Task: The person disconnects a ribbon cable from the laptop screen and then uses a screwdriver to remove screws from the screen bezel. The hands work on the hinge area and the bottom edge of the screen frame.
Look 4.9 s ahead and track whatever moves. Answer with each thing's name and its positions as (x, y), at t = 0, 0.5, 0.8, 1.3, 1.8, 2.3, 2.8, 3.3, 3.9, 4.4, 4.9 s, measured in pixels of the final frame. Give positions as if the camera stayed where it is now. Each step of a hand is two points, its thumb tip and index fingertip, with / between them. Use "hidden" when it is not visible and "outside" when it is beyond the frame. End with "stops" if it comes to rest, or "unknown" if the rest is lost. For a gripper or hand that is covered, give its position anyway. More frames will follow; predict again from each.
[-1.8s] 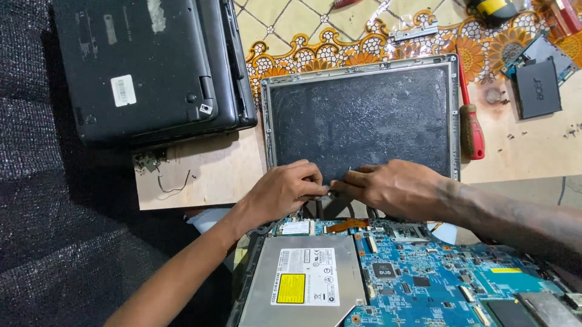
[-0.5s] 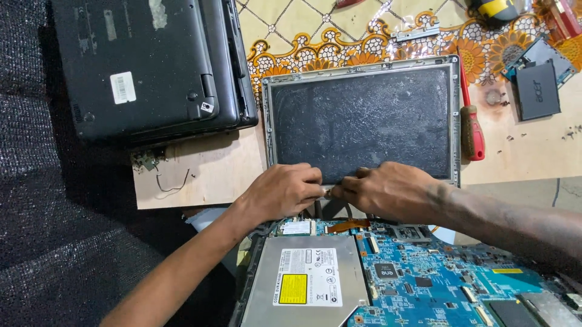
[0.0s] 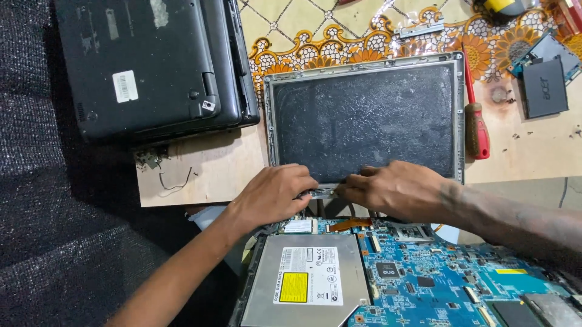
clear-handled screwdriver: hidden hidden hidden hidden hidden hidden outside outside outside (557, 113) (559, 218)
thin grey screen cable: (316, 192) (341, 189) (330, 183) (338, 195) (331, 193) (338, 175) (339, 176) (337, 175) stops
left hand: (310, 197)/(309, 192) (319, 200)/(318, 195) (316, 197)/(316, 195) (319, 202)/(310, 201) (325, 194)/(310, 196) (324, 189)/(324, 185) (327, 187)/(327, 184) (327, 189)/(339, 176) (327, 192)/(340, 164) stops
right hand: (373, 194)/(352, 198) (372, 199)/(350, 201) (375, 198)/(355, 201) (376, 193)/(367, 201) (368, 195)/(359, 202) (357, 188)/(342, 199) (368, 188)/(347, 194) (489, 7)/outside outside unknown

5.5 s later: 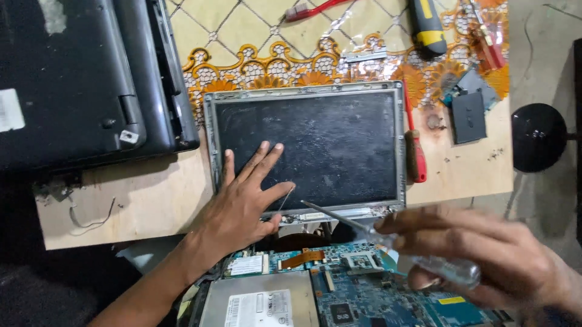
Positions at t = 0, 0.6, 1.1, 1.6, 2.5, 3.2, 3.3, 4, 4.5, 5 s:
clear-handled screwdriver: (391, 243) (319, 254) (316, 256) (317, 258) (316, 260) (314, 264) (316, 266) (318, 261) (310, 266) (303, 265)
left hand: (276, 215)/(293, 188) (274, 215)/(288, 189) (274, 215)/(288, 188) (274, 215)/(288, 189) (271, 213)/(286, 188) (273, 214)/(287, 187) (273, 213)/(288, 187) (274, 213)/(287, 187) (275, 214)/(288, 187) (274, 212)/(281, 194)
right hand: (421, 280)/(394, 248) (367, 298)/(340, 273) (364, 302)/(337, 275) (361, 303)/(334, 281) (365, 298)/(337, 282) (361, 307)/(328, 276) (361, 306)/(333, 282) (365, 299)/(338, 285) (344, 305)/(317, 270) (327, 307)/(305, 270)

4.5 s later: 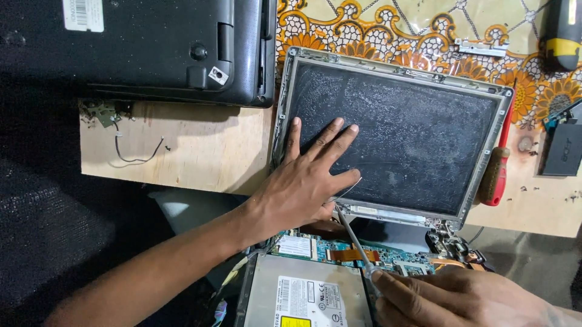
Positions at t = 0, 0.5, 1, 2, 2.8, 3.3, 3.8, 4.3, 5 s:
clear-handled screwdriver: (370, 269) (363, 267) (366, 275) (402, 292) (370, 285) (358, 285) (361, 287) (365, 293) (361, 294)
left hand: (328, 200)/(354, 176) (328, 198)/(344, 182) (331, 202)/(349, 183) (303, 209)/(355, 181) (310, 196)/(352, 181) (313, 197)/(351, 183) (318, 209)/(344, 188) (303, 218)/(299, 211) (305, 200)/(299, 193)
right hand: (398, 318)/(379, 276) (383, 318)/(368, 274) outside/(376, 313) outside/(412, 301) outside/(384, 311) outside/(367, 319) (380, 321)/(367, 315) outside/(374, 317) outside/(369, 318)

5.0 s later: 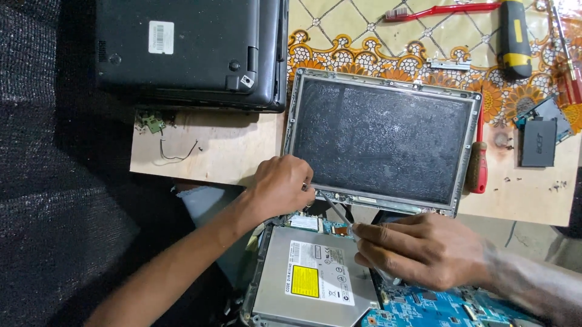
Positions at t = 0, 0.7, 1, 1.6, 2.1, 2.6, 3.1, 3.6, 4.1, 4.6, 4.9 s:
clear-handled screwdriver: (356, 233) (355, 233) (354, 232) (348, 229) (351, 231) (368, 225) (366, 228) (362, 230) (358, 229) (349, 229) (345, 229)
right hand: (362, 263)/(363, 249) (363, 267)/(362, 252) (363, 265)/(360, 253) (366, 261)/(358, 252) (365, 258)/(359, 249) (378, 246)/(379, 235) (374, 245)/(379, 237) (368, 251)/(370, 240) (364, 253)/(367, 242) (360, 255)/(358, 250) (354, 250)/(350, 246)

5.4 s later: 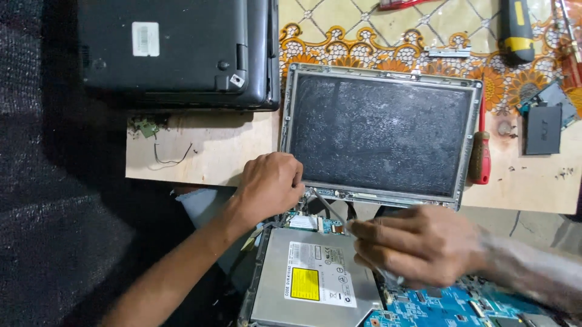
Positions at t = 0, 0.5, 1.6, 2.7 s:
clear-handled screwdriver: (351, 231) (348, 231) (386, 218) (430, 221)
right hand: (367, 258)/(366, 250) (358, 254)/(357, 244) (394, 236)/(401, 229) (428, 241)/(439, 228)

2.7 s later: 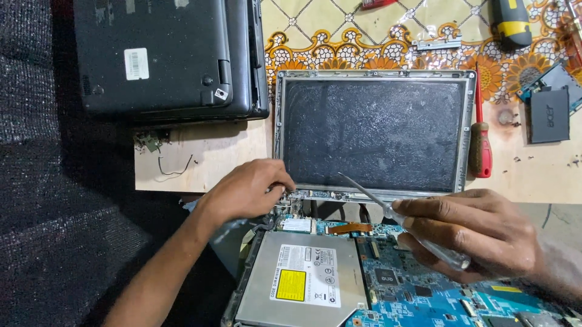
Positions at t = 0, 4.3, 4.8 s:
left hand: (282, 188)/(293, 189) (313, 199)/(304, 205) (317, 203)/(310, 210)

